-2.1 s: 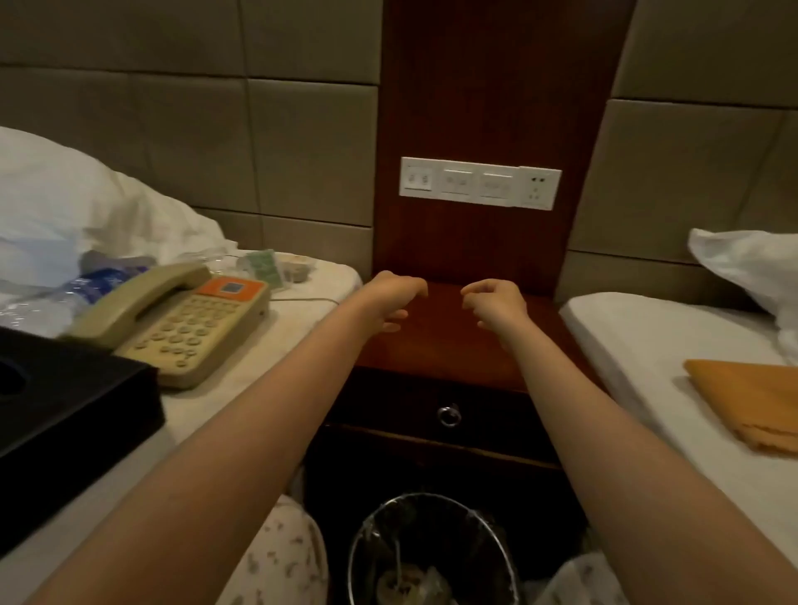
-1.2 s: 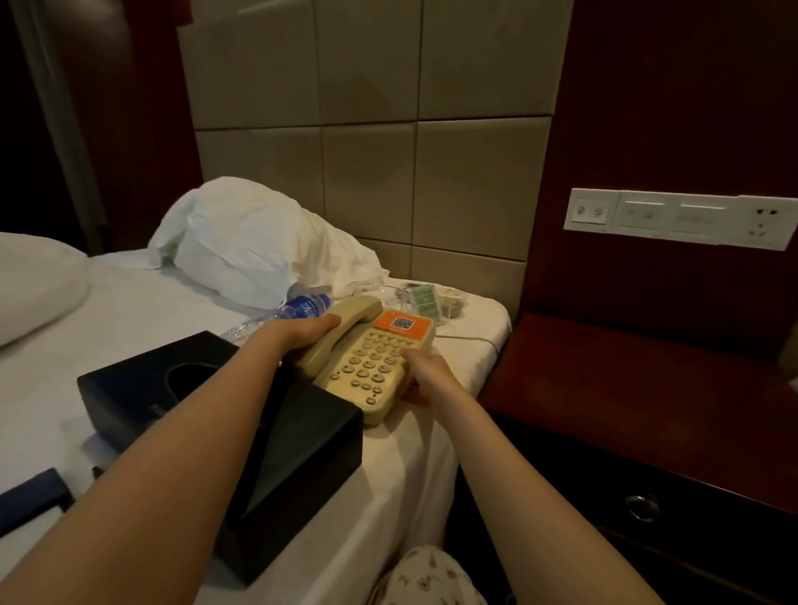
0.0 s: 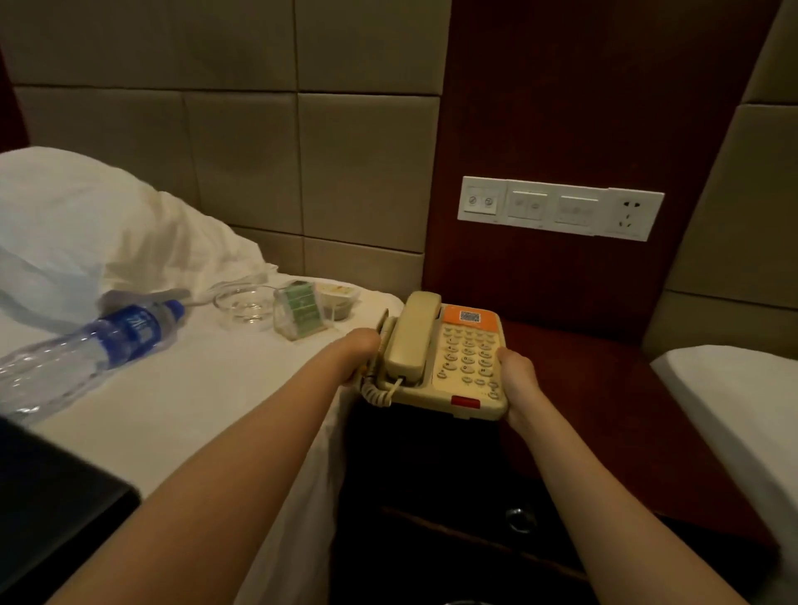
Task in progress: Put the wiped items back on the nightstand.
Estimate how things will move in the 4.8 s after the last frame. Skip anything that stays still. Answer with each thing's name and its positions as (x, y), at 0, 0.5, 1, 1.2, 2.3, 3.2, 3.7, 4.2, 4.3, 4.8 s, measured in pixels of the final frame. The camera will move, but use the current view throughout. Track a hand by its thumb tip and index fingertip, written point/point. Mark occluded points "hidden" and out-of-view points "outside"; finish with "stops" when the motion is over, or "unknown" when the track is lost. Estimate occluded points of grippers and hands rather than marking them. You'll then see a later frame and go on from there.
beige corded telephone: (439, 358) (463, 328) (464, 332) (453, 326) stops
black tissue box: (50, 511) hidden hidden hidden outside (238, 365) (535, 359) (596, 374) (593, 374) (573, 347)
left hand: (368, 341)/(381, 361) (409, 306)/(406, 320) (410, 324)/(407, 330) (404, 324)/(397, 330) outside (259, 360)/(212, 298) (553, 433)/(532, 333) (591, 447)/(592, 372) (586, 445)/(586, 372) (537, 384)/(544, 338)
right hand: (501, 353)/(483, 352) (511, 321)/(503, 322) (520, 324)/(510, 338) (505, 312)/(504, 326) outside/(54, 454) (267, 306)/(316, 312) (551, 331)/(582, 348) (611, 380)/(638, 400) (608, 379)/(635, 398) (572, 386)/(576, 349)

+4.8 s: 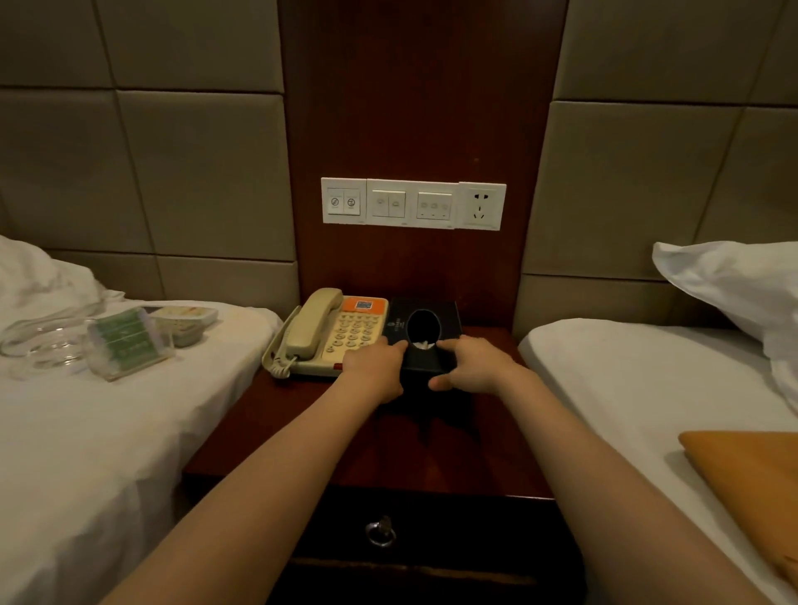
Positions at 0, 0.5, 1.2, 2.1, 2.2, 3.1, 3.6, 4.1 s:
black pen: outside outside outside outside outside hidden outside (166, 433)
left hand: (397, 385)/(404, 336) (407, 362)/(407, 315) (289, 359)/(288, 339) unknown
right hand: (427, 381)/(435, 342) (434, 353)/(437, 321) (326, 349)/(316, 336) outside outside unknown

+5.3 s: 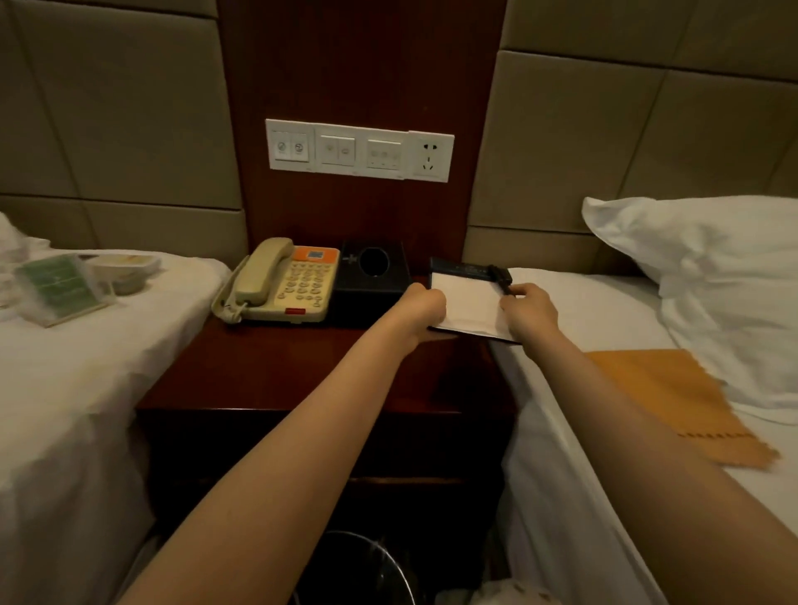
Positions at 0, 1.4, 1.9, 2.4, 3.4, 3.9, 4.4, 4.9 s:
notepad in black holder: (471, 303) (438, 297) (435, 298) (441, 302) stops
black pen: (501, 281) (458, 289) (443, 294) stops
left hand: (437, 313)/(439, 302) (428, 319)/(426, 320) (427, 321)/(426, 317) (428, 338)/(434, 322) (56, 313)/(73, 297) outside outside (20, 306)/(30, 307)
right hand: (507, 299)/(505, 289) (469, 302)/(464, 283) (457, 301)/(447, 286) (445, 312)/(455, 288) (182, 298)/(170, 290) outside outside outside/(37, 258)

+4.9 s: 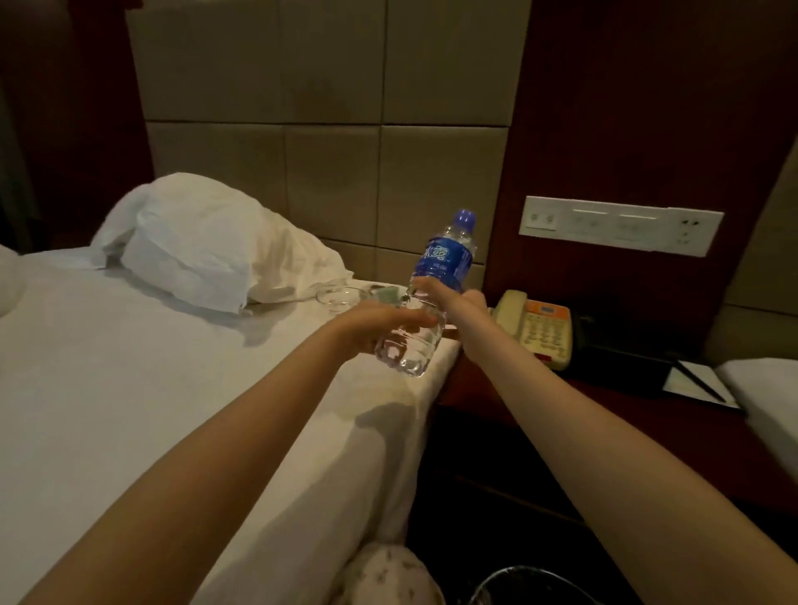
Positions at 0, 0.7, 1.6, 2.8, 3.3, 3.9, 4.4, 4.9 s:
water bottle with blue label: (429, 294) (713, 323) (770, 359) (764, 356) stops
clear glass ashtray: (339, 297) (339, 297) (339, 297) (339, 297) (352, 301) (364, 309) (479, 328) (597, 395)
clear stand with green card: (385, 296) (385, 296) (385, 296) (385, 296) (392, 304) (419, 301) (534, 306) (702, 394)
left hand: (437, 320)/(422, 321) (687, 368)/(660, 334) (729, 400)/(725, 360) (398, 308)/(400, 294) (340, 298)/(334, 291) (355, 313)/(346, 313) (454, 325)/(470, 319) (572, 384)/(576, 371)
right hand: (414, 284)/(432, 291) (677, 341)/(714, 309) (741, 369)/(797, 344) (441, 333)/(454, 314) (377, 313)/(416, 287) (404, 304)/(441, 292) (521, 305)/(569, 299) (671, 393)/(768, 401)

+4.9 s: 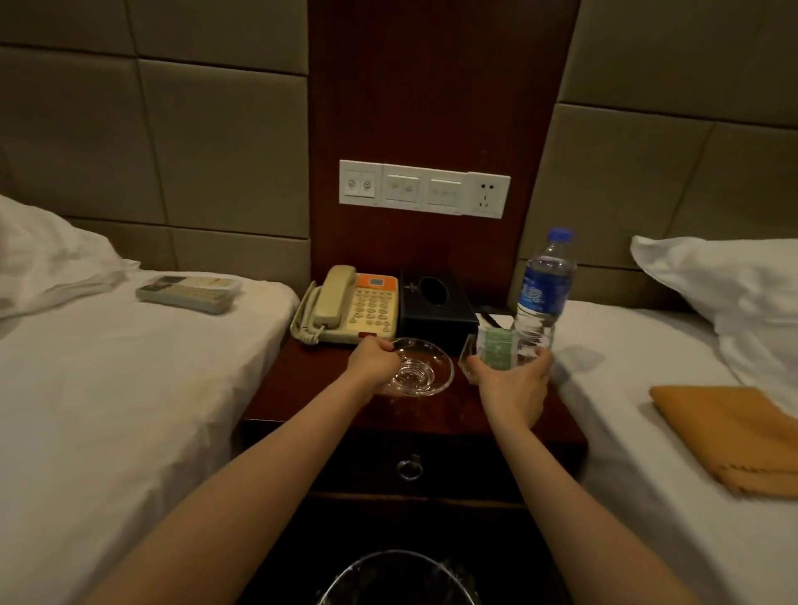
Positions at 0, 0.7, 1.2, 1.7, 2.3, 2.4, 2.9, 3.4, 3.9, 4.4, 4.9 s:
clear glass ashtray: (414, 368) (433, 375) stops
clear stand with green card: (496, 349) (509, 369) stops
white remote with display: (197, 283) (197, 283) (197, 283) (197, 283) (196, 281) (197, 284) (219, 293) (308, 335) (359, 367) stops
grey TV remote: (185, 298) (185, 298) (185, 298) (185, 298) (185, 298) (186, 298) (184, 306) (251, 343) (301, 373) (312, 378) (314, 378)
left hand: (390, 362)/(394, 347) (405, 370)/(401, 353) (325, 320)/(318, 319) (195, 302)/(183, 299) (169, 289)/(174, 295) (173, 284)/(174, 291) (188, 288)/(196, 299) (287, 337)/(275, 343) (333, 367)/(294, 344) (337, 369)/(312, 359) (340, 367)/(299, 359)
right hand: (471, 354)/(541, 346) (486, 356)/(552, 354) (398, 317)/(422, 293) (263, 285)/(269, 273) (195, 280)/(218, 274) (192, 282)/(216, 288) (221, 286)/(225, 299) (309, 328)/(317, 352) (336, 368)/(389, 375) (336, 376)/(383, 365) (343, 374)/(379, 354)

